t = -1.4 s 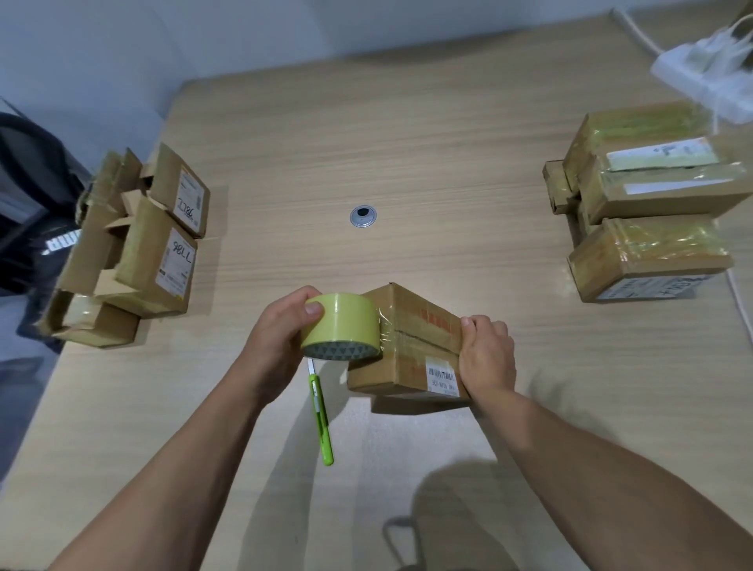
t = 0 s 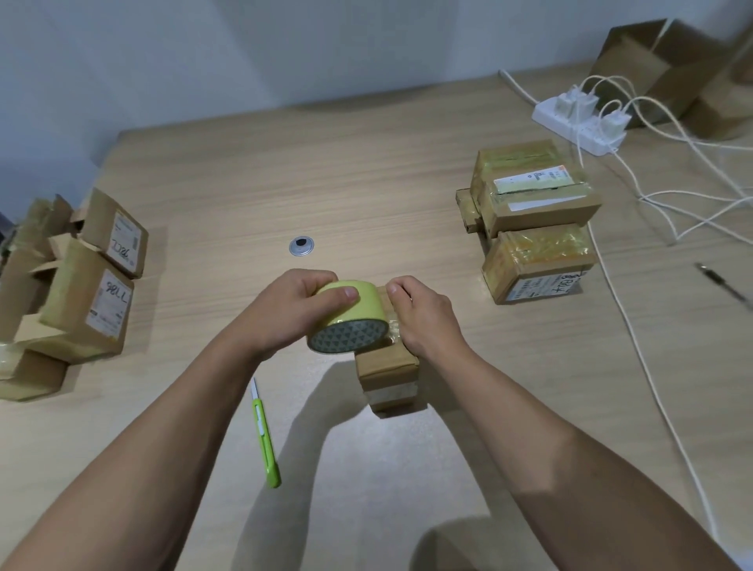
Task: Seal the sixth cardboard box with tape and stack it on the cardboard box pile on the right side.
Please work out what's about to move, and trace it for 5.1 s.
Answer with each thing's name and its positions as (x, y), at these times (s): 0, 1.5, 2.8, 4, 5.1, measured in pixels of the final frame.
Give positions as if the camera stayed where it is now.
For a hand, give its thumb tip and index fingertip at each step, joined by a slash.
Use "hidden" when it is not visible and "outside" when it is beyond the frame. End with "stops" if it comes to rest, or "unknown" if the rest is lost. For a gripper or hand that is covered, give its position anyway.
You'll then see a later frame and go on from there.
small cardboard box with barcode label: (387, 359) (358, 375) (343, 395) (330, 399) (327, 393)
roll of yellowish packing tape: (348, 317) (312, 357) (338, 370) (319, 378) (251, 399)
left hand: (359, 293)/(335, 317) (309, 336)/(306, 349) (345, 356)/(319, 370) (306, 359)/(288, 371) (261, 378)/(233, 399)
right hand: (395, 282)/(386, 290) (396, 320)/(383, 350) (391, 342)/(391, 328) (366, 352)/(357, 349) (371, 355)/(361, 353)

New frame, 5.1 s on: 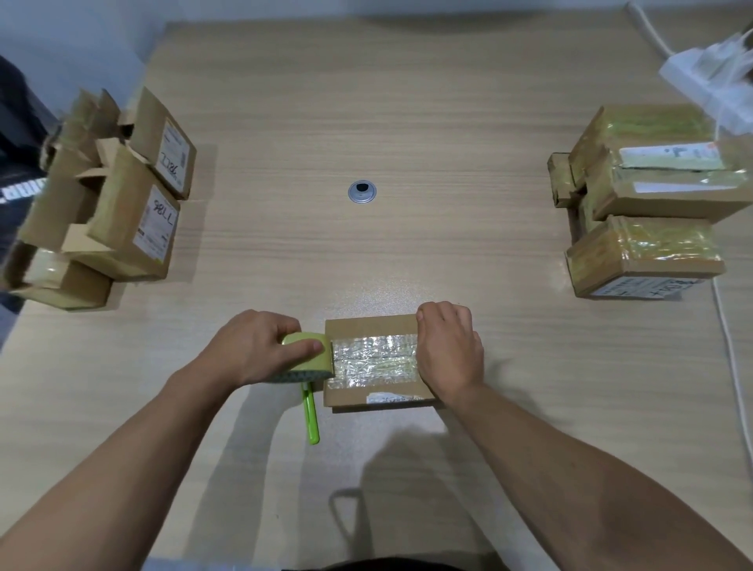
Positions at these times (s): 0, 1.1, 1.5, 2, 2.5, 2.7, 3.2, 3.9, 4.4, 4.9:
small cardboard box with barcode label: (379, 361) (392, 359) (398, 357) (408, 354) (415, 353) (420, 353) (423, 354) (420, 356) stops
roll of yellowish packing tape: (304, 357) (313, 361) (313, 356) (326, 354) (333, 352) stops
green utility knife: (311, 409) (311, 409) (311, 409) (311, 409) (311, 409) (311, 409) (280, 342) (307, 322) (312, 311) (301, 324)
left hand: (321, 340)/(287, 355) (329, 346)/(304, 356) (324, 334)/(308, 356) (342, 334)/(328, 350) (303, 317)/(318, 312) (275, 351)/(280, 350) (281, 352)/(273, 354) (305, 318)/(305, 310) (317, 303)/(316, 295) (297, 333)/(293, 331)
right hand: (431, 329)/(421, 326) (431, 315)/(432, 321) (439, 312)/(437, 322) (458, 311)/(450, 321) (460, 309)/(457, 318) stops

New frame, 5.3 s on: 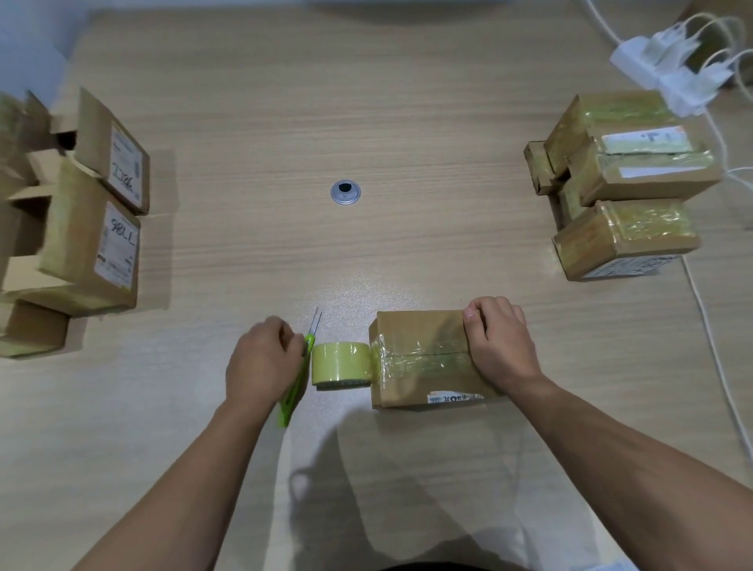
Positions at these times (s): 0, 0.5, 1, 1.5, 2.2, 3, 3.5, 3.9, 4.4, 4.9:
small cardboard box with barcode label: (429, 359) (430, 359) (427, 360) (427, 358) (449, 360) (436, 356) stops
roll of yellowish packing tape: (341, 365) (343, 372) (336, 392) (323, 389) (307, 415) (311, 434) (265, 437) (209, 402) (187, 402) (190, 405)
left hand: (296, 334)/(289, 338) (366, 355)/(373, 348) (343, 356)/(350, 361) (324, 348)/(323, 354) (298, 372)/(303, 378) (283, 395)/(300, 389) (253, 431)/(266, 418) (182, 429)/(193, 438) (166, 429)/(173, 440) (174, 420)/(171, 431)
right hand: (470, 308)/(466, 316) (470, 308)/(466, 316) (465, 309)/(464, 316) (461, 304)/(462, 300) (366, 372)/(367, 327) (311, 380)/(313, 396) (268, 378)/(263, 390) (232, 334)/(223, 344) (199, 355)/(211, 351) (214, 351)/(228, 338)

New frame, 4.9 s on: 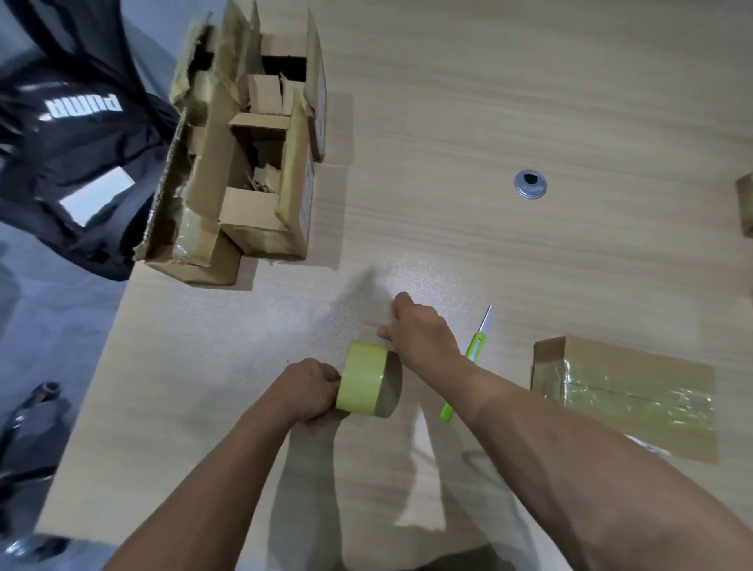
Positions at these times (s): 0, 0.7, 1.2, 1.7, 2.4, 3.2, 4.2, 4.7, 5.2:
small cardboard box with barcode label: (626, 394) (626, 394) (626, 394) (634, 395) (615, 388) (606, 386) (599, 383) stops
left hand: (339, 386)/(336, 397) (359, 323)/(367, 336) (531, 367)/(537, 373) (646, 398)/(614, 342) (646, 402)/(595, 350) (576, 373)/(561, 337) (587, 370)/(560, 354) (584, 363)/(571, 377) (599, 360)/(561, 369)
right hand: (382, 326)/(398, 316) (444, 341)/(440, 355) (622, 357)/(594, 354) (679, 421)/(668, 369) (655, 389)/(694, 346) (683, 381)/(703, 340) (668, 373)/(695, 350) (672, 366)/(679, 357) (664, 365)/(672, 361)

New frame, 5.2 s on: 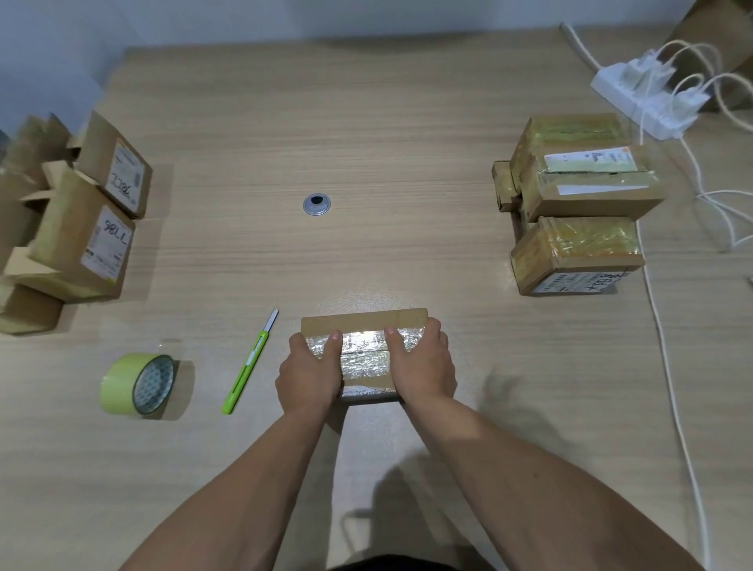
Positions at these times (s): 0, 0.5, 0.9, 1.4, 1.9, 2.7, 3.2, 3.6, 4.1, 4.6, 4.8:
small cardboard box with barcode label: (365, 354) (364, 355) (365, 357) (366, 358) (367, 358) (362, 334) (333, 345) (323, 344) (320, 345) (330, 339) (347, 363)
left hand: (331, 330)/(314, 346) (303, 336)/(314, 357) (326, 338)/(317, 337) (327, 353)/(316, 337) (310, 358)/(314, 339) (309, 335)/(301, 315) (313, 303)/(315, 294) (284, 306)/(310, 309) (286, 299)/(298, 319) (259, 318)/(286, 318) (277, 341)/(292, 338)
right hand: (393, 325)/(421, 323) (421, 326)/(414, 332) (393, 333)/(429, 318) (399, 347)/(426, 324) (429, 343)/(416, 332) (402, 296)/(385, 299) (342, 295)/(338, 300) (354, 294)/(342, 324) (342, 297)/(348, 334) (397, 308)/(405, 299) (404, 322)/(396, 340)

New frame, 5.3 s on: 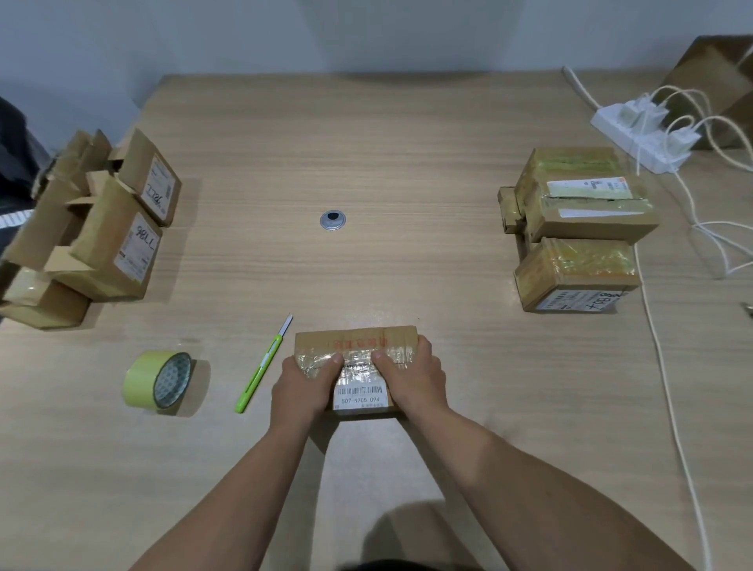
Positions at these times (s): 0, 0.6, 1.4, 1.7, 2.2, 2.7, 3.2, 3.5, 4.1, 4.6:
small cardboard box with barcode label: (358, 369) (357, 370) (357, 369) (357, 370) (356, 371) (357, 371) (371, 334) (369, 325) (355, 332) (354, 334)
left hand: (337, 353)/(314, 363) (313, 355)/(310, 369) (335, 355)/(312, 368) (314, 354)/(311, 370) (303, 355)/(317, 369) (296, 358)/(315, 365) (323, 327)/(319, 312) (331, 291)/(343, 282) (326, 303)/(342, 285) (321, 305)/(333, 289)
right hand: (372, 350)/(405, 340) (388, 350)/(403, 345) (374, 351)/(411, 348) (392, 348)/(408, 355) (407, 346)/(401, 357) (423, 343)/(411, 349) (418, 285)/(394, 298) (389, 271)/(374, 282) (371, 297)/(363, 317) (375, 297)/(362, 314)

